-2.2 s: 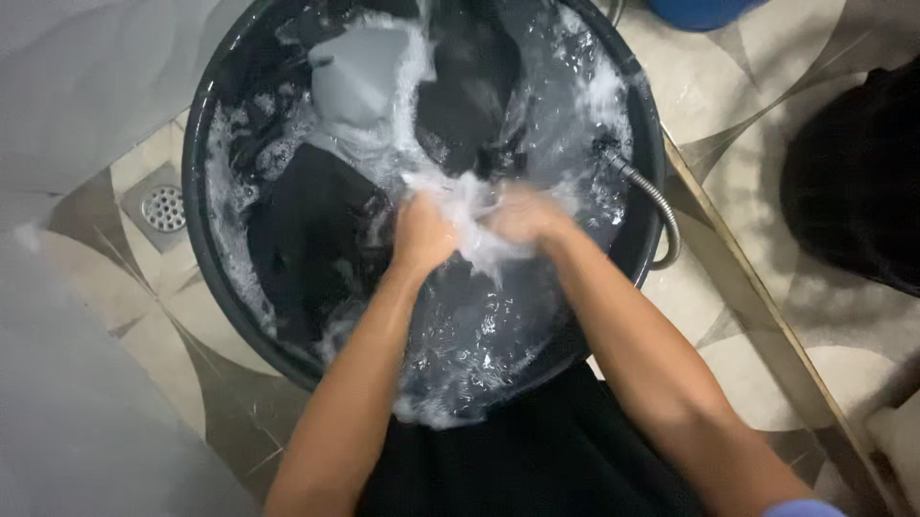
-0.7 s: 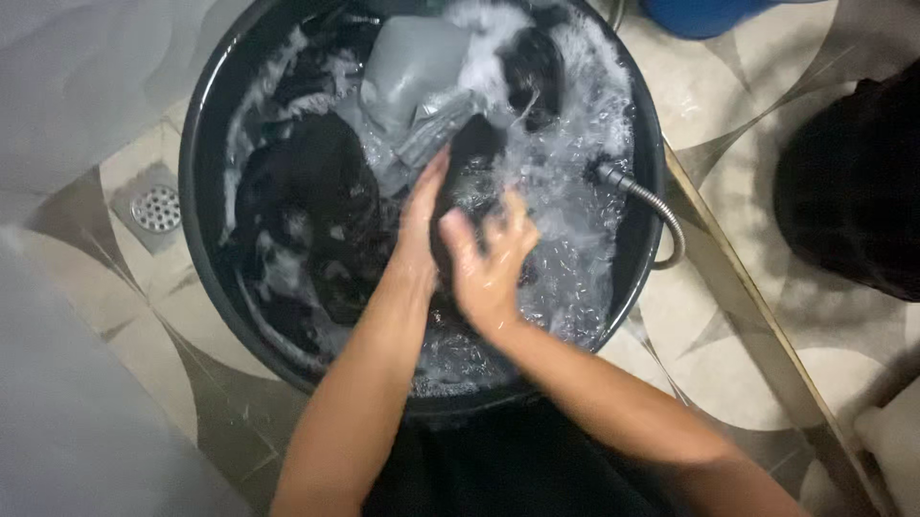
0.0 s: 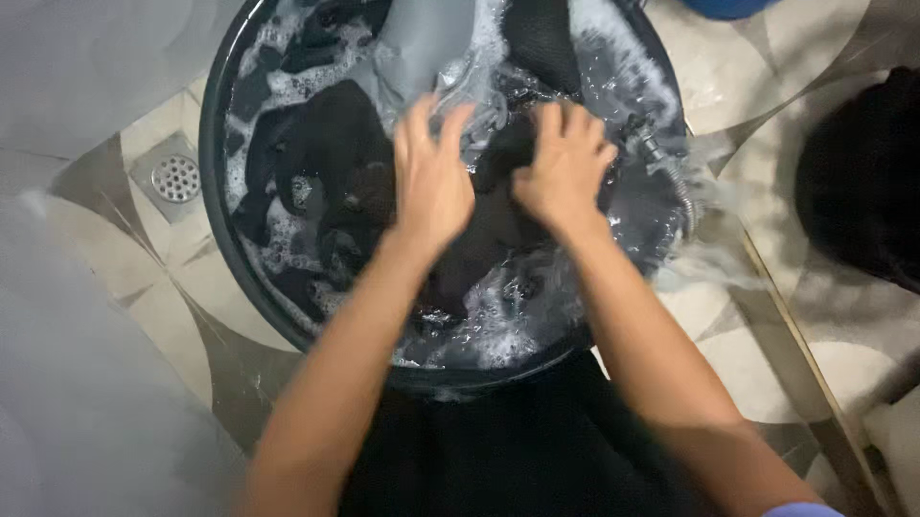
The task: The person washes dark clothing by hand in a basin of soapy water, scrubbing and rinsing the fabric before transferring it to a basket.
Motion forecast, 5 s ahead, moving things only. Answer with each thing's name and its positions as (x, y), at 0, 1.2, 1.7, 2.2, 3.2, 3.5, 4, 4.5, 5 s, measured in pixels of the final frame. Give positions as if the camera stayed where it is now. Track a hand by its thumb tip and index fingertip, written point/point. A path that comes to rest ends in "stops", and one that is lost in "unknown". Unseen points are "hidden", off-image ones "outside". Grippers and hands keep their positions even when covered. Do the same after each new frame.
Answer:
black garment: (496, 201) (486, 259) (603, 91) (528, 252) (486, 201) (488, 251) (501, 230) (481, 255) (487, 254)
left hand: (466, 169)/(469, 130) (439, 206)/(421, 172) (469, 111)/(471, 72) (478, 204)/(484, 183) (434, 161)/(443, 171) (450, 182)/(446, 182) (437, 178)/(459, 177) (471, 176)/(467, 157) (479, 192)/(489, 183)
right hand: (526, 174)/(540, 118) (491, 204)/(495, 179) (651, 147)/outside (497, 201)/(488, 178) (507, 134)/(519, 135) (478, 190)/(466, 173) (426, 210)/(442, 212) (483, 203)/(486, 190) (501, 183)/(505, 171)

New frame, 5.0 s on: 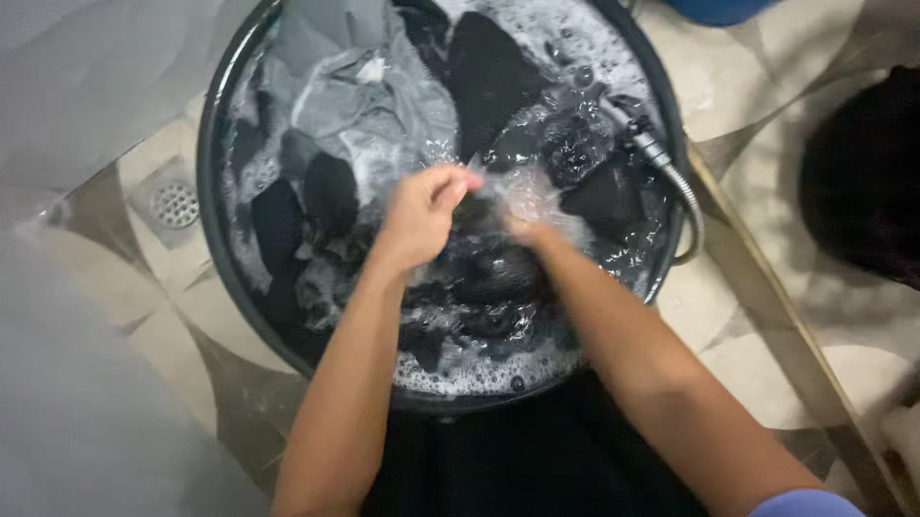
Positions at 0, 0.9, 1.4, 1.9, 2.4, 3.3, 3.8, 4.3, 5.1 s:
black garment: (482, 251) (464, 192) (481, 243) (453, 212) (455, 225) (459, 233) (435, 194) (442, 242) (450, 238)
metal shower hose with sprayer: (681, 187) (681, 187) (681, 187) (681, 187) (681, 187) (681, 187) (681, 187) (681, 187) (657, 123)
left hand: (465, 189)/(475, 181) (434, 136)/(438, 140) (471, 220)/(476, 205) (425, 132)/(452, 130) (418, 161)/(432, 195) (465, 198)/(458, 183) (430, 131)/(446, 129) (416, 156)/(435, 169) (481, 195)/(479, 159)
right hand: (493, 182)/(497, 171) (500, 86)/(504, 99) (498, 199)/(503, 179) (413, 232)/(436, 226) (461, 115)/(479, 133) (474, 179)/(470, 155) (407, 206)/(444, 198) (408, 191)/(418, 186) (635, 132)/(647, 75)

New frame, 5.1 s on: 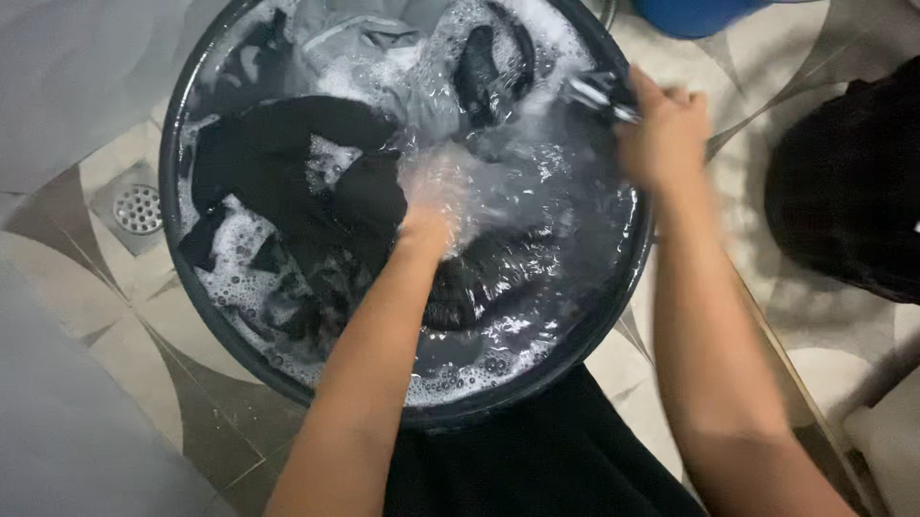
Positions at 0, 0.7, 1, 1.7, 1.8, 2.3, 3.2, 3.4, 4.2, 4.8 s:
black garment: (438, 244) (427, 229) (439, 225) (405, 199) (416, 198) (434, 214) (449, 192) (420, 205) (423, 191) (444, 216)
metal shower hose with sprayer: (647, 122) (648, 175) stops
left hand: (469, 198)/(466, 162) (405, 181)/(424, 151) (410, 169)/(435, 164) (488, 254)/(486, 217) (483, 288)/(488, 239) (486, 237)/(487, 207) (426, 152)/(410, 154) (406, 149)/(376, 106) (334, 163)/(371, 167) (419, 168)/(435, 190)
right hand: (624, 130)/(635, 70) (385, 235)/(400, 227) (441, 153)/(448, 161) (466, 190)/(484, 153) (501, 153)/(522, 136) (559, 144)/(552, 142) (482, 107)/(501, 114) (425, 215)/(455, 153) (498, 180)/(501, 175) (401, 255)/(407, 262)

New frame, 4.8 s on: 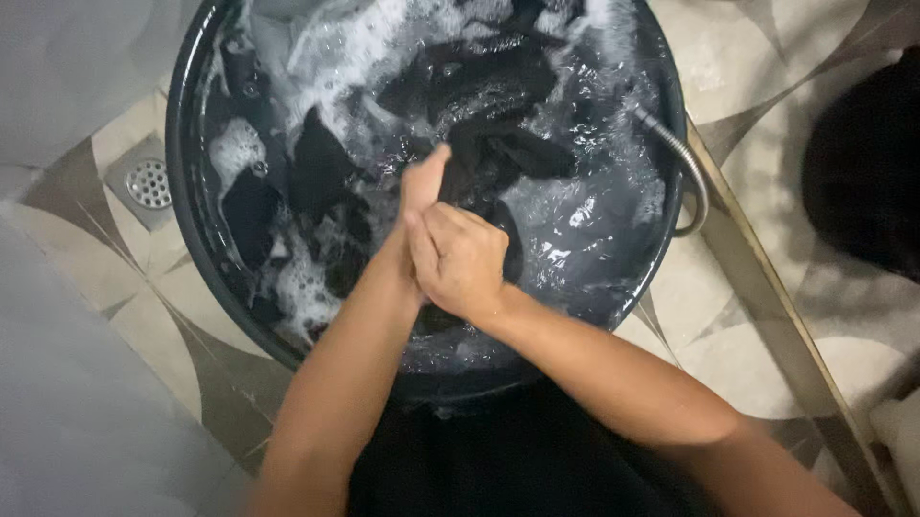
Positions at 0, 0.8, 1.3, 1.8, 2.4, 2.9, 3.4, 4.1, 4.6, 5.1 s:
black garment: (471, 187) (455, 176) (523, 165) (589, 135) (485, 211) (460, 122) (549, 178) (540, 249) (746, 224) (677, 120)
left hand: (447, 137)/(462, 161) (468, 225)/(465, 185) (476, 144)/(467, 130) unknown
right hand: (427, 223)/(432, 231) (495, 197)/(517, 150) (586, 158)/(584, 150) (680, 66)/(699, 1) (515, 239)/(517, 184) (649, 38)/(637, 48) (692, 177)/(681, 144) (542, 272)/(537, 254) (796, 86)/outside outside

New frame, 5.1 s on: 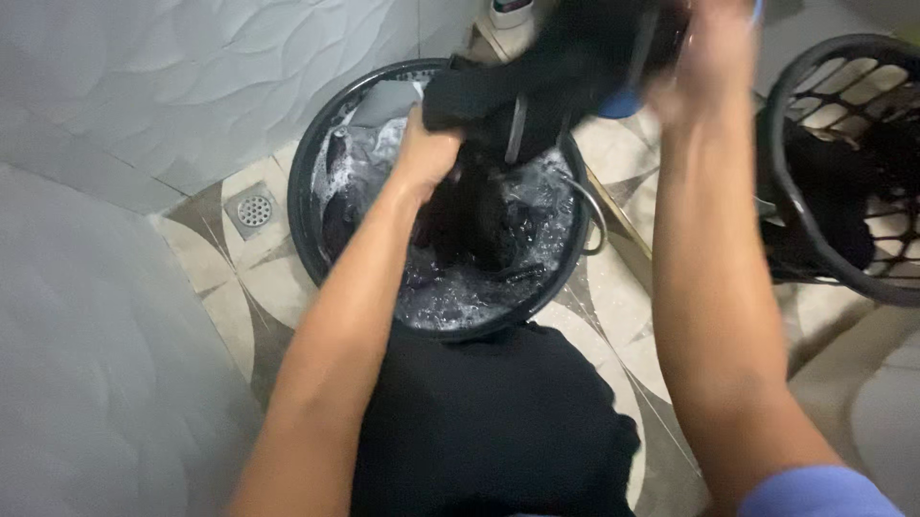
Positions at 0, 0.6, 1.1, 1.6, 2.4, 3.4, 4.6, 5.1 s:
black garment: (510, 108) (429, 246) (448, 198) (473, 88) (481, 114) (529, 17) (554, 49) (559, 28)
left hand: (477, 136)/(456, 96) (419, 289)/(422, 250) (441, 204)/(451, 165) unknown
right hand: (643, 32)/(636, 20) (444, 286)/(440, 237) (461, 197)/(439, 155) (500, 50)/(478, 21) (469, 99)/(457, 66) outside (502, 87)/(503, 58) (547, 48)/(506, 13)

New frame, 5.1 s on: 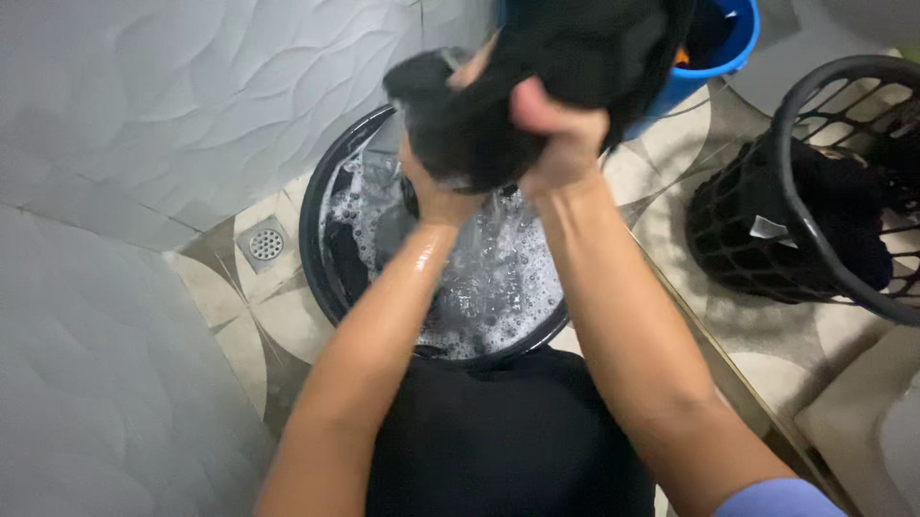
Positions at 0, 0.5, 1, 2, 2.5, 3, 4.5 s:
black garment: (539, 79) (547, 66) (601, 68) (566, 110) (604, 65) (758, 134) hidden
left hand: (501, 142)/(464, 100) (481, 53)/(471, 1) (522, 13)/outside (450, 20)/(480, 7) (609, 264)/(584, 218) (681, 163)/(702, 148) (396, 307)/(389, 289)
right hand: (527, 101)/(486, 67) (486, 173)/(510, 77) (494, 109)/(511, 73) (528, 113)/(519, 73) (625, 35)/outside (766, 142)/(764, 110) (431, 304)/(424, 276)

